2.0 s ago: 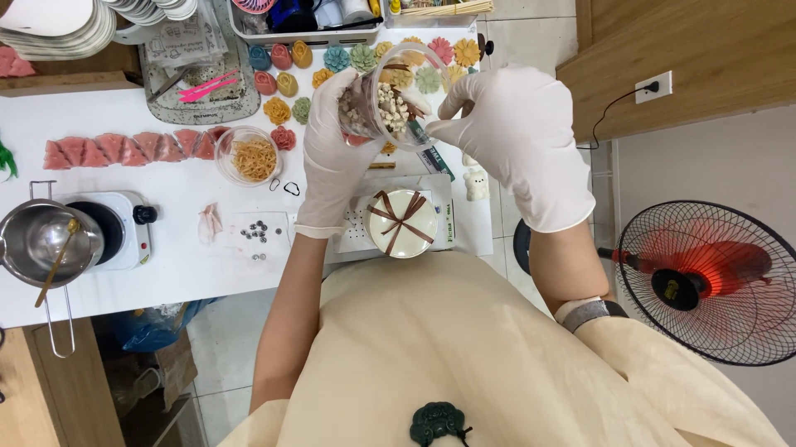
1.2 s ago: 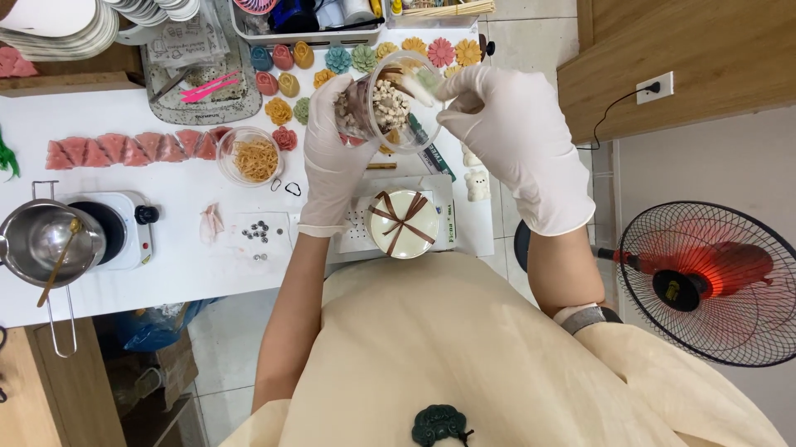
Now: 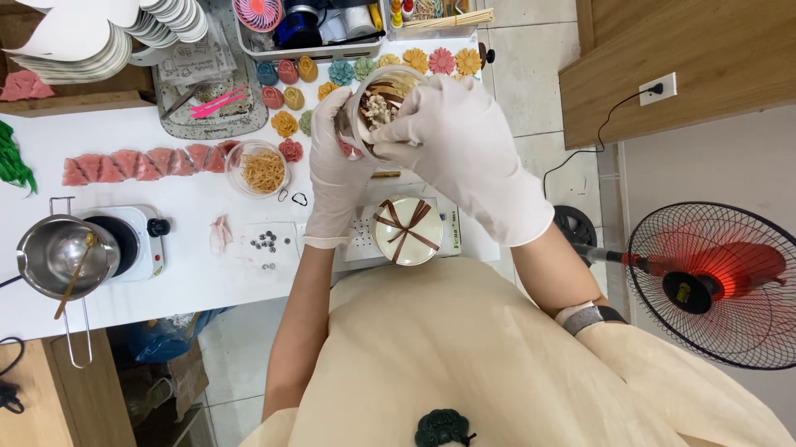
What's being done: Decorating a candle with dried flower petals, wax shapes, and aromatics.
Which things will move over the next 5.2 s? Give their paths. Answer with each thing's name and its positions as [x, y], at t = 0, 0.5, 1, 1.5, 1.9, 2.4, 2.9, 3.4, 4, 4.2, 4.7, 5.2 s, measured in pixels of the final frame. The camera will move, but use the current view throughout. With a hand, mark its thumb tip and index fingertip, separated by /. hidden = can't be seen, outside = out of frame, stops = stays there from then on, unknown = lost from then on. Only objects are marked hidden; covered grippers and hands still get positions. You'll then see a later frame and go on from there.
clear plastic cup of dried flowers: [379, 113] [413, 123] [465, 94] [466, 134] stops
left hand: [395, 141]/[346, 92] [418, 153]/[383, 87] [401, 249]/[374, 191] [407, 243]/[396, 239] [376, 230]/[368, 226] [412, 258]/[384, 232] [417, 246]/[402, 231] [418, 241]/[406, 241] [412, 243]/[407, 238] [413, 244]/[406, 238] [408, 243]/[407, 235] [399, 254]/[395, 250]
right hand: [386, 154]/[386, 139] [413, 184]/[400, 55] [444, 122]/[473, 56] [457, 139]/[463, 106] [424, 241]/[407, 198] [407, 221]/[413, 214] [439, 232]/[436, 224] [442, 209]/[443, 202] [414, 190]/[418, 185] [430, 196]/[434, 195] [426, 178]/[422, 181] [434, 173]/[427, 178]

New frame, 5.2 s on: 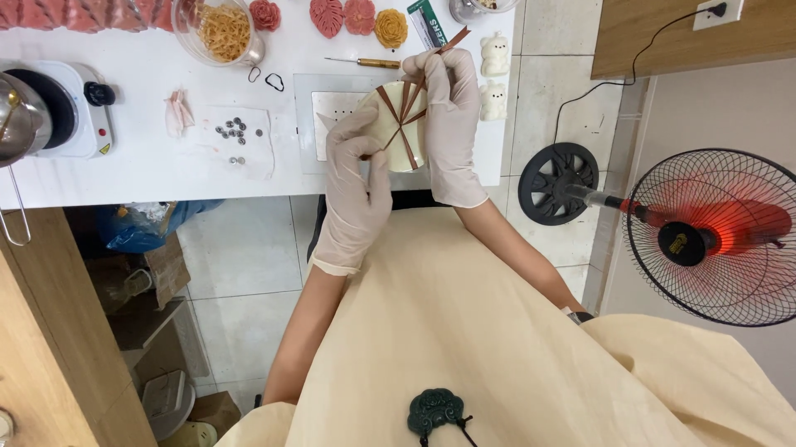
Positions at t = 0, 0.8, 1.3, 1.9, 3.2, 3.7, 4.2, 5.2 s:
brown ribbon: [402, 124] [404, 120] [407, 121] [413, 121] [429, 123] [423, 121] [417, 116] [411, 118]
left hand: [380, 151]/[374, 144] [401, 154]/[393, 146] [405, 200]/[396, 194] [397, 205]/[392, 199] [375, 212]/[361, 211] [426, 148]/[399, 131] [425, 153]/[408, 155] [395, 121]/[390, 102]
right hand: [435, 60]/[427, 68] [438, 59]/[429, 61] [438, 58]/[432, 60] [451, 60]/[445, 64] [471, 54]/[458, 60] [461, 61]/[452, 70] [463, 38]/[449, 48] [443, 125]/[448, 113]

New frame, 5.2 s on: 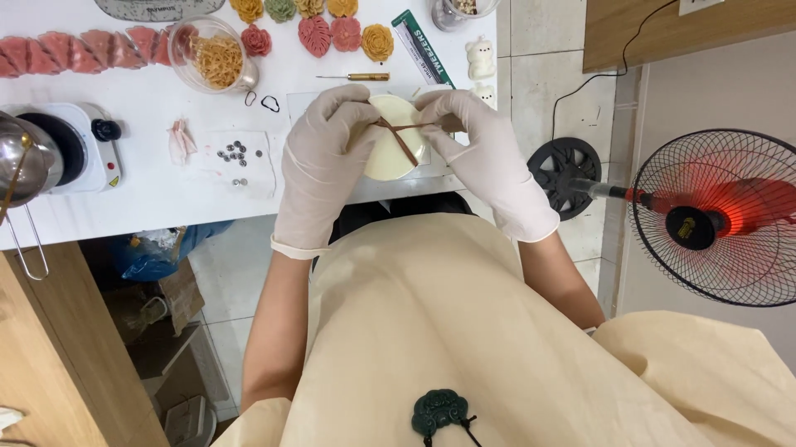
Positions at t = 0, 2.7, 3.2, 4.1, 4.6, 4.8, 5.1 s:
brown ribbon: [394, 129] [509, 163] [410, 180] [418, 201] [116, 382] [56, 431] outside
clear candle container with cream lid: [387, 137] [381, 167] [370, 171] [353, 164] [382, 157] stops
left hand: [379, 134]/[372, 116] [407, 208]/[405, 202] [397, 244]/[393, 233] [371, 200]/[369, 194] [93, 411]/[88, 401] outside outside
right hand: [425, 133]/[430, 121] outside [438, 179]/[402, 98] [382, 184]/[318, 115] [407, 171]/[350, 102] [396, 176]/[347, 116] [397, 182]/[350, 101]

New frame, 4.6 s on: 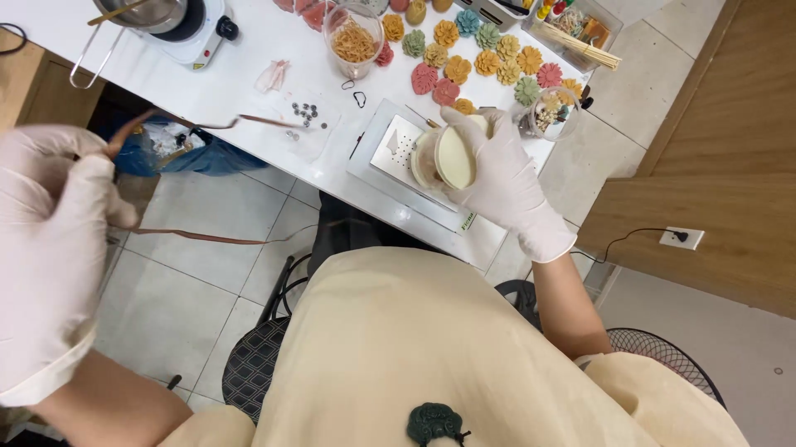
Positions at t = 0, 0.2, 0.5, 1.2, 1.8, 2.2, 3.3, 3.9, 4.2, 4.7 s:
brown ribbon: [137, 155] [74, 143] [80, 29] outside outside outside outside outside outside [544, 42]
clear candle container with cream lid: [444, 159] [441, 162] [444, 162] [460, 177] stops
left hand: [103, 158]/[104, 150] [60, 49]/[64, 38] outside outside unknown
right hand: [447, 187]/[449, 109] [435, 187]/[437, 119] [431, 192]/[445, 112] outside outside outside outside [585, 22]/outside [535, 13]/outside [566, 43]/[563, 26]

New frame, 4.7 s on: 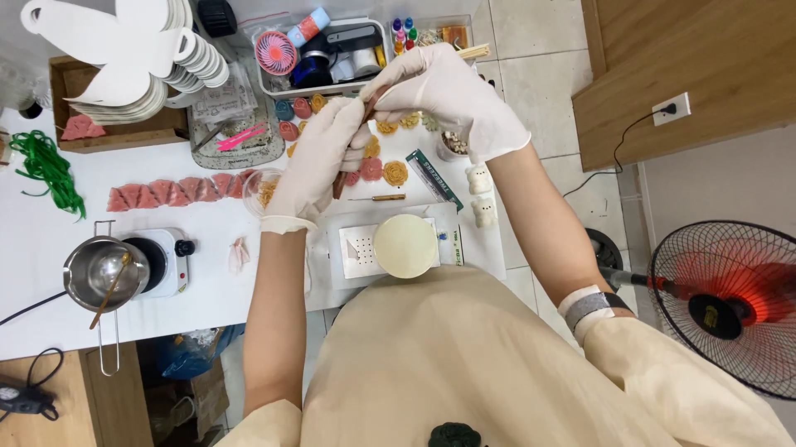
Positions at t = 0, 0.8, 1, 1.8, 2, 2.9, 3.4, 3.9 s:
clear plastic cup of dried flowers: [454, 143] [454, 143] [454, 143] [454, 143] [454, 143] [457, 127] [454, 134] [453, 135]
brown ribbon: [367, 114] [426, 80] [436, 75] [480, 87] [491, 84] [462, 132] [449, 144] [444, 147]
left hand: [352, 95]/[362, 122] [410, 95]/[416, 93] [418, 69]/[430, 66] [475, 62]/[469, 81] [466, 63]/[462, 79] [461, 156]/[449, 86] [463, 159]/[455, 87] [464, 162]/[457, 90]
right hand: [383, 101]/[371, 91] [457, 93]/[445, 79] [456, 98]/[447, 78] [487, 81]/[483, 86] [495, 77]/[489, 77] [475, 118]/[479, 115] [456, 136]/[461, 136] [450, 147]/[454, 148]

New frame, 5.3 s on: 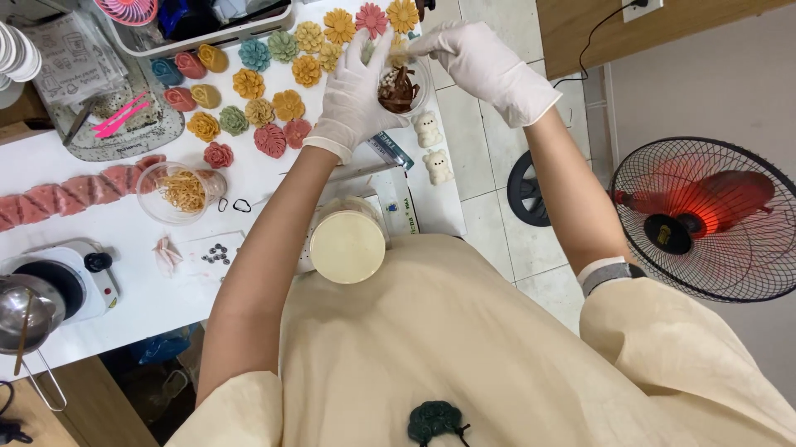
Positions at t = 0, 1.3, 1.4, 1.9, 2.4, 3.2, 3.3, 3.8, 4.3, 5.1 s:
clear plastic cup of dried flowers: [402, 88] [376, 87] stops
clear candle container with cream lid: [347, 242] [339, 231] [340, 225] [358, 207] [372, 202] [383, 184] [389, 181] [397, 170] [393, 170] [348, 201]
left hand: [405, 127]/[380, 25] [386, 266]/[346, 260] [388, 248]/[304, 230] [393, 214]/[312, 181] [397, 222]/[306, 181] [403, 222]/[322, 170] [402, 221]/[323, 169] [400, 217]/[328, 162] [399, 204]/[342, 159] [363, 228]/[278, 190]
right hand: [437, 56]/[414, 57] [370, 268]/[303, 198] [367, 262]/[306, 198] [373, 257]/[320, 185] [391, 250]/[360, 171] [394, 225]/[368, 137] [400, 222]/[377, 130] [420, 207]/[417, 103] [409, 213]/[401, 112] [377, 244]/[342, 140]

